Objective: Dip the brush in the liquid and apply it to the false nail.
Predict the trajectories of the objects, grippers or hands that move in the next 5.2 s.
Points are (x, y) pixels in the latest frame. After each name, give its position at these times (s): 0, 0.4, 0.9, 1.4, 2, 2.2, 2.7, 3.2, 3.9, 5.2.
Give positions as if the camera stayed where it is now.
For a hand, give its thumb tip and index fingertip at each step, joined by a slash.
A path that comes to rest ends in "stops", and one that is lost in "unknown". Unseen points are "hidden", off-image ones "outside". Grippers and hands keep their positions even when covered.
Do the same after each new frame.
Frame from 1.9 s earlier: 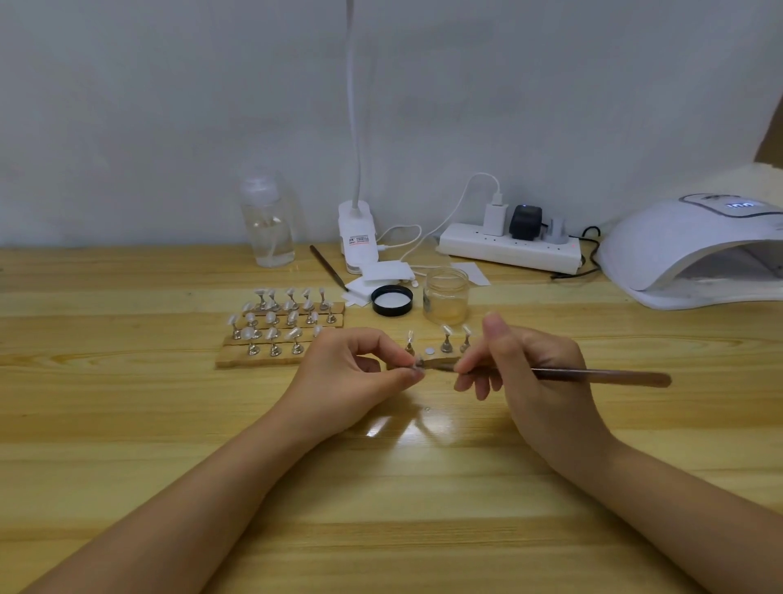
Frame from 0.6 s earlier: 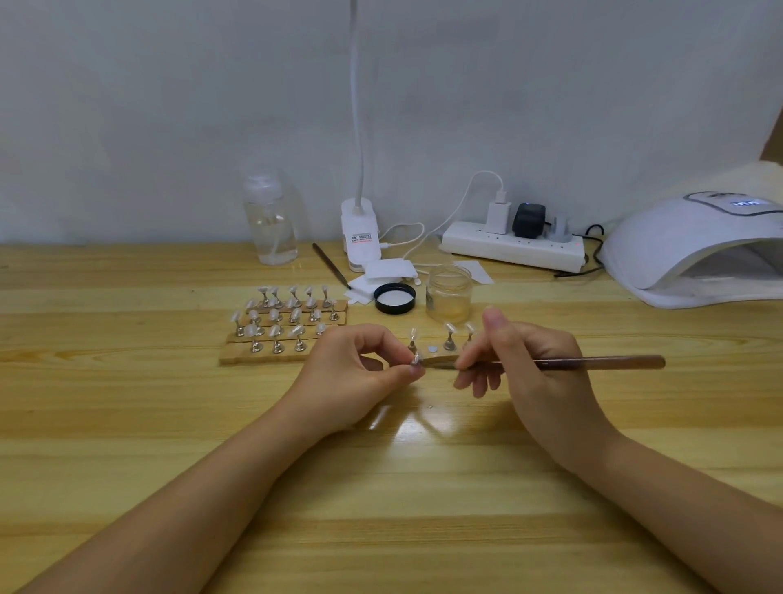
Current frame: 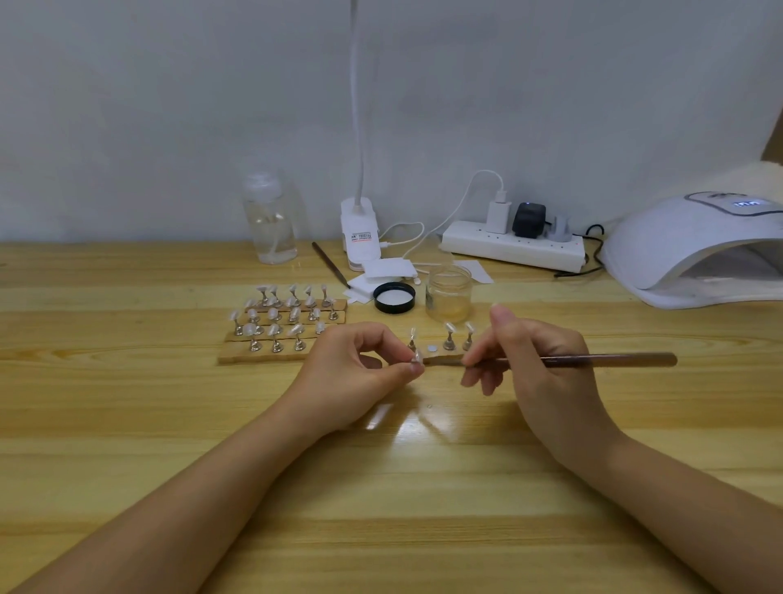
left hand: (429, 364)/(419, 373) (428, 367)/(417, 369) (427, 365)/(419, 371) (424, 367)/(416, 369) (423, 365)/(418, 368) (429, 365)/(431, 364) (426, 366)/(438, 355) (428, 370)/(438, 363) (423, 372)/(438, 368) (432, 371)/(442, 354)
right hand: (486, 306)/(458, 360) (479, 310)/(451, 364) (486, 307)/(455, 362) (473, 305)/(451, 366) (496, 300)/(463, 362) (502, 300)/(465, 349) (495, 304)/(461, 351) (482, 306)/(462, 365) (484, 298)/(460, 369) (486, 298)/(461, 371)

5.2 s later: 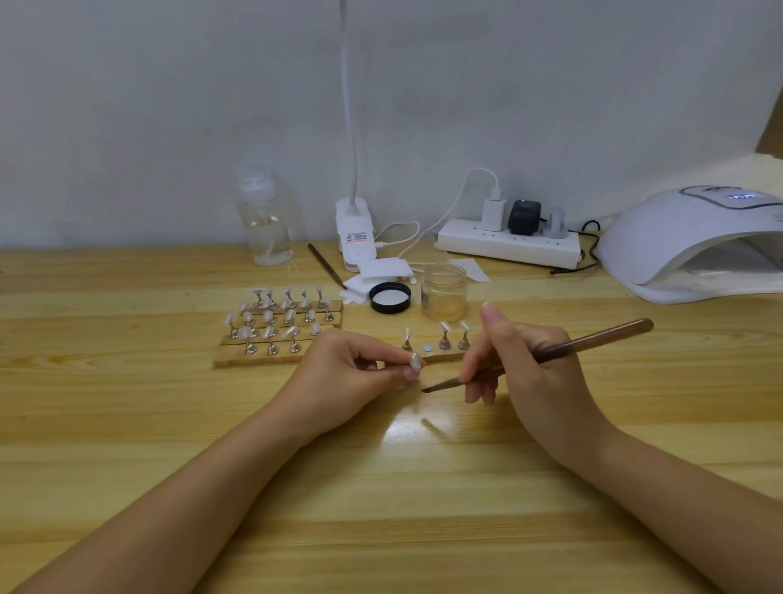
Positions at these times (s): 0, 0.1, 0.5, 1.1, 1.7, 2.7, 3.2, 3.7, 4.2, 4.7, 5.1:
brown-handled nail brush: (538, 356) (546, 354) (543, 356) (539, 356) (561, 353) (514, 354) (494, 352) (478, 364) (488, 363) (484, 372) (494, 368)
false nail on metal stand: (415, 363) (415, 362) (413, 366) (413, 366) (414, 360) (443, 332) (438, 329) (429, 345) stops
left hand: (427, 371)/(436, 354) (426, 373)/(435, 356) (428, 372)/(420, 371) (426, 372)/(418, 367) (427, 372)/(423, 372) (386, 320)/(388, 306) (422, 358)/(410, 281) (413, 358)/(414, 287) (405, 360)/(407, 288) (407, 357)/(402, 289) (438, 359)/(427, 293)
right hand: (478, 297)/(455, 371) (487, 292)/(455, 357) (485, 298)/(455, 355) (479, 298)/(449, 356) (528, 280)/(469, 313) (440, 329)/(448, 310) (427, 333)/(436, 318) (425, 347)/(428, 332) (436, 351)/(436, 335) (435, 358)/(435, 342) (437, 347)/(438, 330)

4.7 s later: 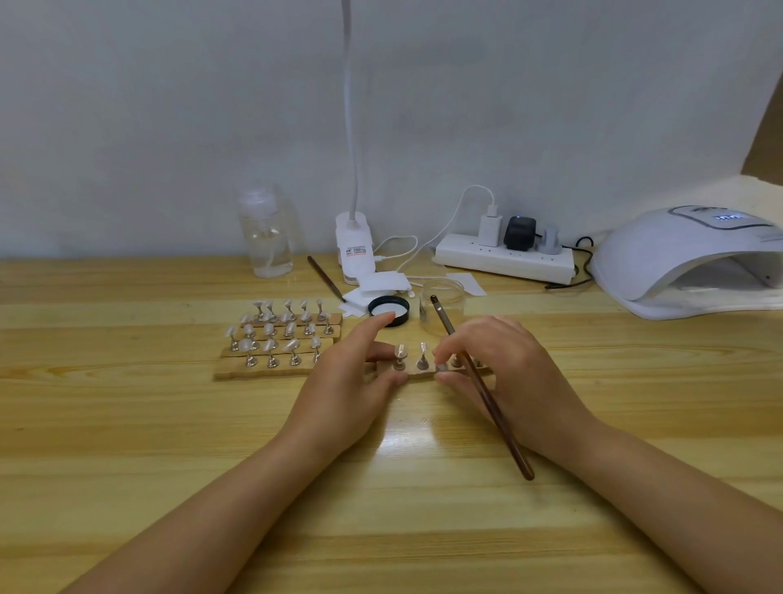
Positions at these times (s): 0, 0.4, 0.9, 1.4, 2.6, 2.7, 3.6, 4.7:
brown-handled nail brush: (482, 387) (492, 384) (514, 378) (497, 233) (551, 232) (542, 273) (530, 333) (524, 338)
false nail on metal stand: (440, 363) (440, 358) (419, 354) (401, 334) (400, 331) (401, 332) (403, 338) (405, 340)
left hand: (406, 371)/(401, 304) (436, 374)/(427, 309) (428, 358)/(434, 352) (410, 347)/(416, 339) (397, 349)/(411, 333) (396, 348)/(411, 332) (400, 350)/(415, 335) (402, 351)/(414, 334)
right hand: (434, 372)/(434, 357) (436, 363)/(437, 346) (451, 340)/(432, 318) (444, 229)/(473, 249) (507, 187)/(501, 238) (492, 230)/(462, 263) (467, 277)/(439, 322) (460, 283)/(438, 328)

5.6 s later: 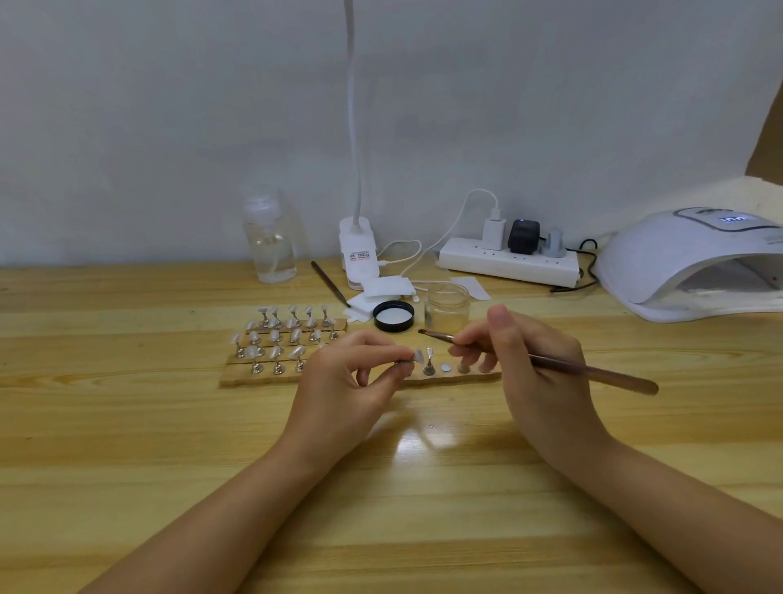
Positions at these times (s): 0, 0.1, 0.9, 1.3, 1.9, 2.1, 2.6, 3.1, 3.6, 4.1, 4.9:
brown-handled nail brush: (538, 360) (538, 360) (532, 372) (532, 369) (529, 372) (531, 369) (519, 383) (528, 378) (524, 377) stops
right hand: (486, 307)/(450, 341) (483, 310)/(451, 356) (470, 318)/(439, 358) (468, 319)/(441, 363) (472, 320)/(439, 355) (469, 315)/(440, 363) (454, 327)/(426, 350) (470, 324)/(432, 367) (456, 315)/(431, 368) (456, 315)/(429, 361) (466, 312)/(429, 357)

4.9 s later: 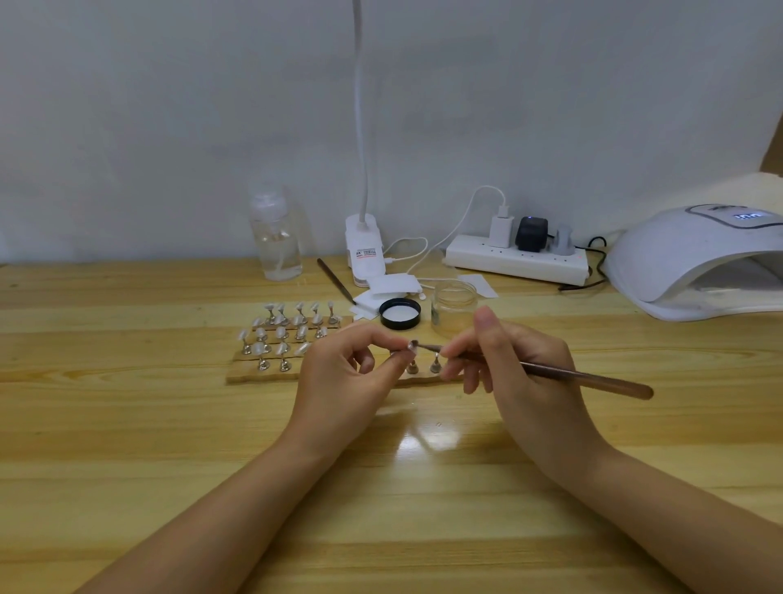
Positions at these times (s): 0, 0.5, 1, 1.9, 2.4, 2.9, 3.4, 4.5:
brown-handled nail brush: (532, 369) (536, 369) (548, 368) (546, 372) (493, 380) (519, 356) (501, 367) (511, 359)
false nail on metal stand: (411, 347) (412, 339) (412, 341) (413, 341) (432, 350) (460, 341) (453, 357) (445, 351)
false nail on metal stand: hidden hidden hidden hidden hidden (472, 364) hidden (464, 351)
left hand: (415, 351)/(418, 350) (415, 348)/(424, 335) (417, 347)/(424, 328) (419, 348)/(427, 334) (437, 361)/(444, 334) (434, 371)/(418, 304) (418, 372)/(419, 313) (405, 363)/(405, 309)
right hand: (475, 309)/(438, 354) (463, 312)/(439, 356) (490, 306)/(447, 350) (476, 314)/(446, 344) (422, 359)/(428, 321) (452, 338)/(458, 309) (445, 353)/(443, 330) (457, 354)/(459, 336)

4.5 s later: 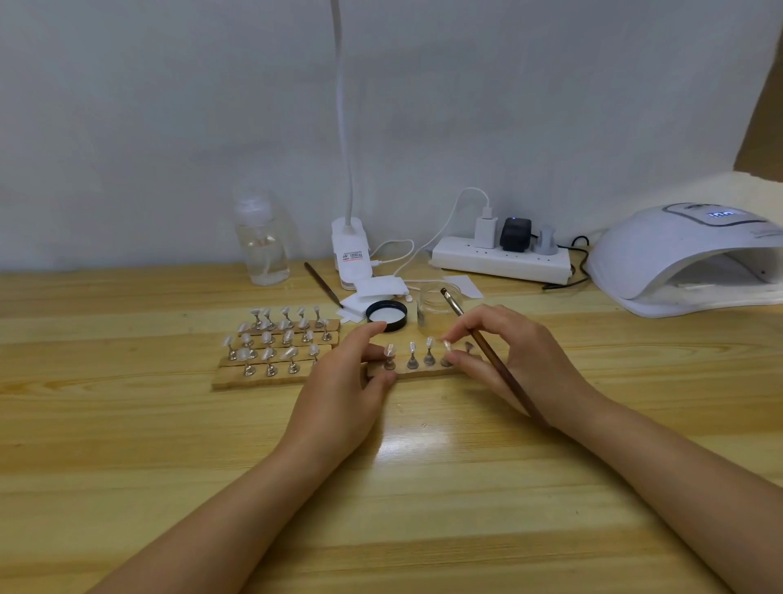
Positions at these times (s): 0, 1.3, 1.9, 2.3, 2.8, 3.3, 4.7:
brown-handled nail brush: (494, 359) (553, 275) (456, 264) (506, 236) (535, 233) (533, 336) (532, 338)
false nail on metal stand: (448, 352) (404, 349) stops
left hand: (391, 365)/(390, 312) (407, 352)/(417, 329) (408, 354)/(420, 337) (410, 356)/(419, 341) (409, 358)/(420, 340) stops
right hand: (441, 355)/(443, 338) (513, 229)/(474, 267) (422, 261)/(445, 280) (486, 223)/(487, 244) (509, 204)/(508, 234) (485, 277)/(448, 320) (498, 281)/(445, 332)

